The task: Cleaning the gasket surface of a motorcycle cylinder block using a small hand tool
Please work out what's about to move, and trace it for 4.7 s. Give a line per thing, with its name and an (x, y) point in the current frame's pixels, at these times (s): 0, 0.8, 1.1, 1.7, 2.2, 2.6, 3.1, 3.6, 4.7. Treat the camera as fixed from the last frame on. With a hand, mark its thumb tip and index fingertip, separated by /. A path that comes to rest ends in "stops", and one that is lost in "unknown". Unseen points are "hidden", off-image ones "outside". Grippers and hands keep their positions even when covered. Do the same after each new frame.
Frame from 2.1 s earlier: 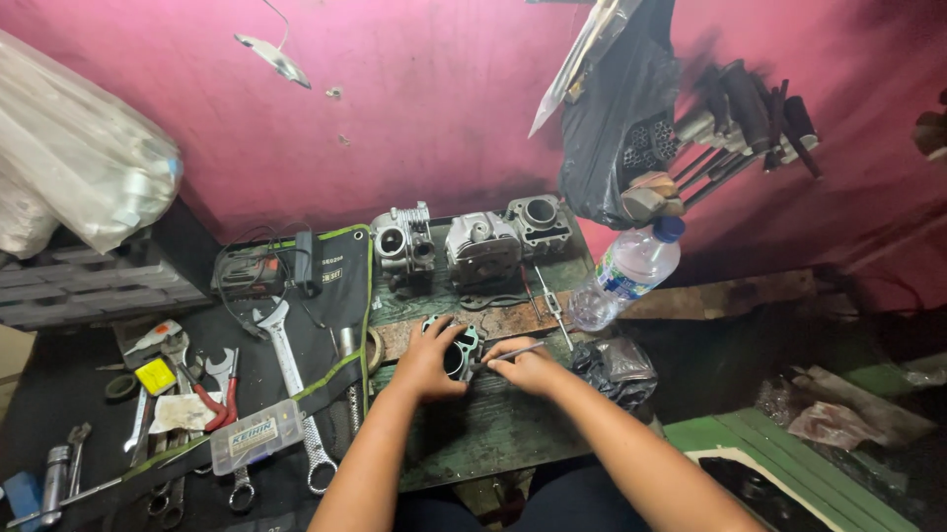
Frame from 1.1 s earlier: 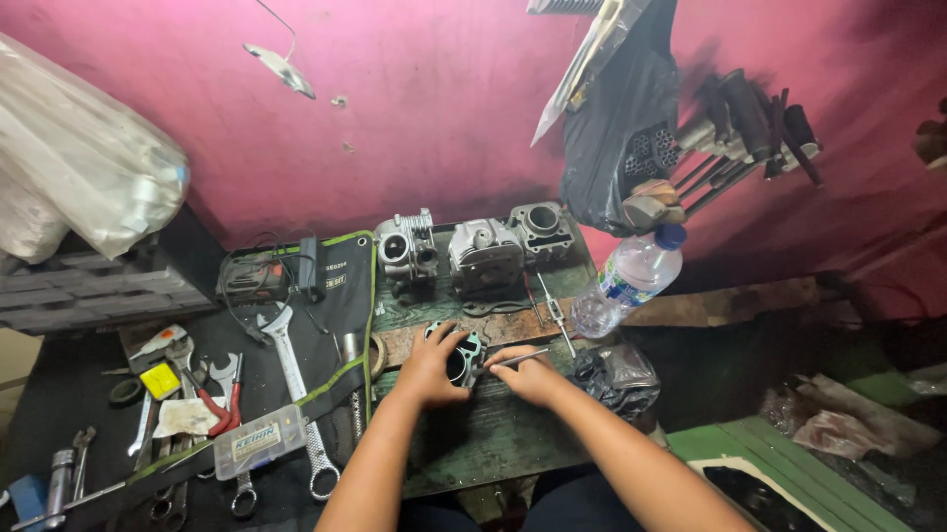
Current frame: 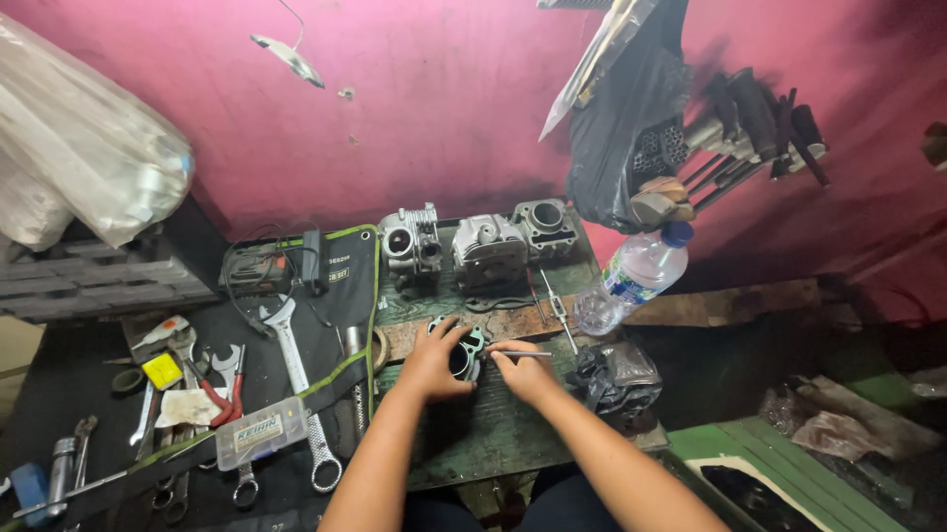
left hand: (476, 387)/(471, 330) (460, 345)/(473, 327) stops

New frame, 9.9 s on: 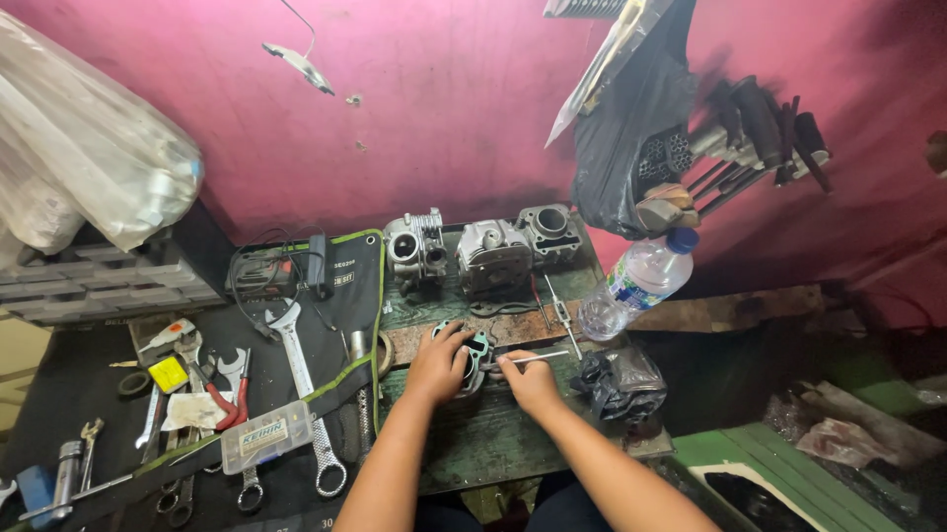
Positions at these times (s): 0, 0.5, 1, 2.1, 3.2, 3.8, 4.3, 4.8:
thin metal scraper tool: (528, 359) (526, 357) (527, 353) (527, 359) (524, 359) (523, 372) (525, 372) (524, 381)
left hand: (464, 349)/(474, 333) (464, 349)/(473, 334) (466, 350)/(476, 333) (465, 349)/(474, 333) (465, 348)/(474, 333) (465, 349)/(475, 334) (464, 348)/(474, 333) (485, 398)/(476, 332)

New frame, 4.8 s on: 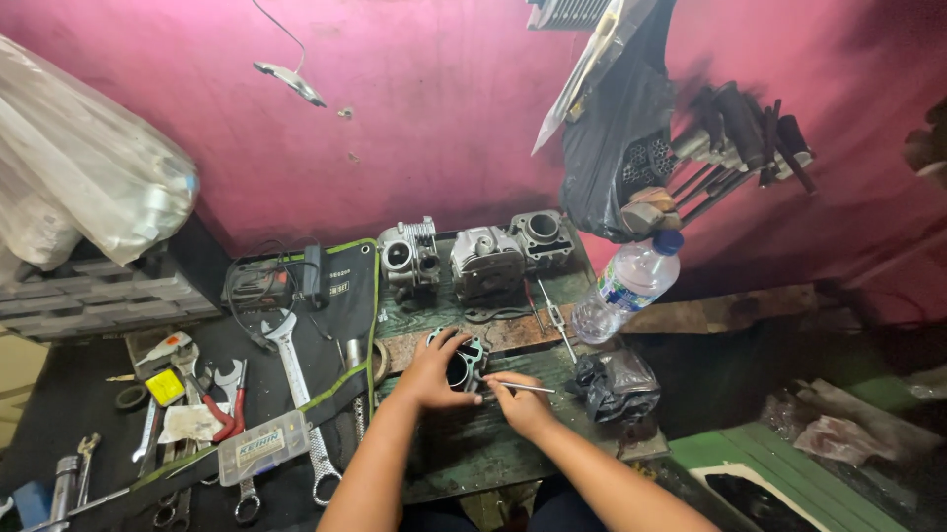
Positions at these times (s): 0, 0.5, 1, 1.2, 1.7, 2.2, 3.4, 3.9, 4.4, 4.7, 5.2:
thin metal scraper tool: (518, 386) (517, 386) (516, 391) (517, 368) (516, 375) (516, 401) (508, 418) (508, 417) (535, 383) (514, 379) (496, 410)
left hand: (479, 404)/(469, 338) (467, 412)/(472, 342) (468, 410)/(471, 342) (468, 411)/(472, 342) (472, 408)/(472, 342) (460, 366)/(472, 345) (457, 360)/(470, 343) (457, 358)/(466, 358) (456, 353)/(463, 348) stops
right hand: (489, 381)/(483, 380) (491, 382)/(484, 380) (488, 387)/(482, 385) (492, 365)/(487, 362) (489, 379)/(480, 376) (490, 398)/(481, 396) (484, 413)/(474, 410) (485, 413)/(474, 410) (509, 384)/(502, 379) (497, 385)/(480, 368) (492, 424)/(485, 421)

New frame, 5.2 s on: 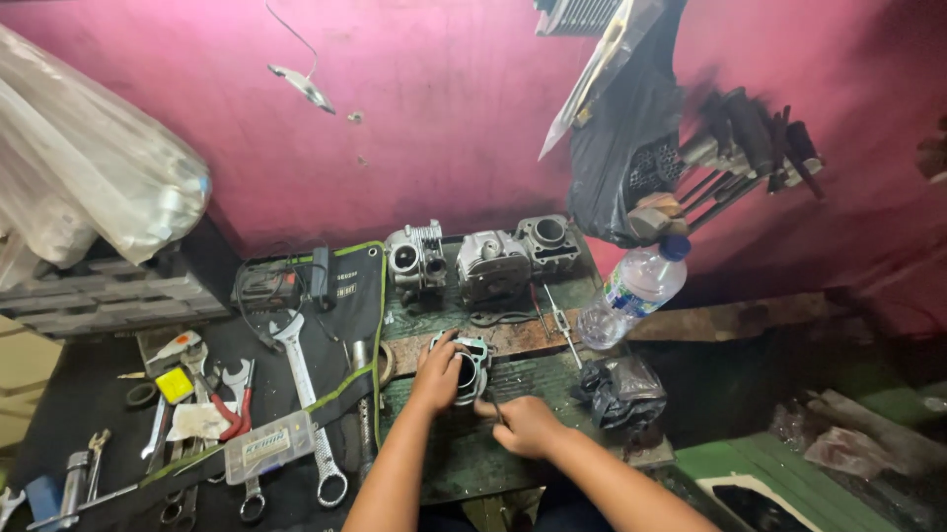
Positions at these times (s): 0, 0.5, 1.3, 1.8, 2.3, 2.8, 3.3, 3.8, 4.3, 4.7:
thin metal scraper tool: (500, 414) (533, 369) (520, 396) (523, 390) (521, 389) (533, 372) (522, 368) (523, 374) stops
right hand: (496, 428)/(489, 424) (505, 366)/(503, 365) (493, 395)/(492, 398) (495, 387)/(492, 387) (493, 386)/(490, 386) (505, 371)/(502, 368) (493, 376)/(495, 375) stops

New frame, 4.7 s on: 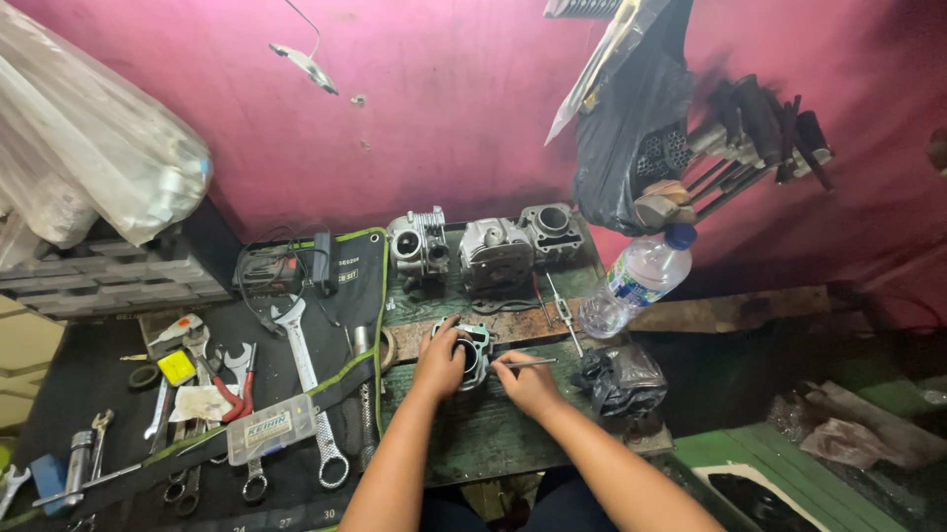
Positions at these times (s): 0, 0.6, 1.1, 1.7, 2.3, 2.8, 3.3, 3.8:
thin metal scraper tool: (522, 364) (521, 376) (524, 384) (525, 374) (521, 387) (521, 384) (522, 377) (525, 368)

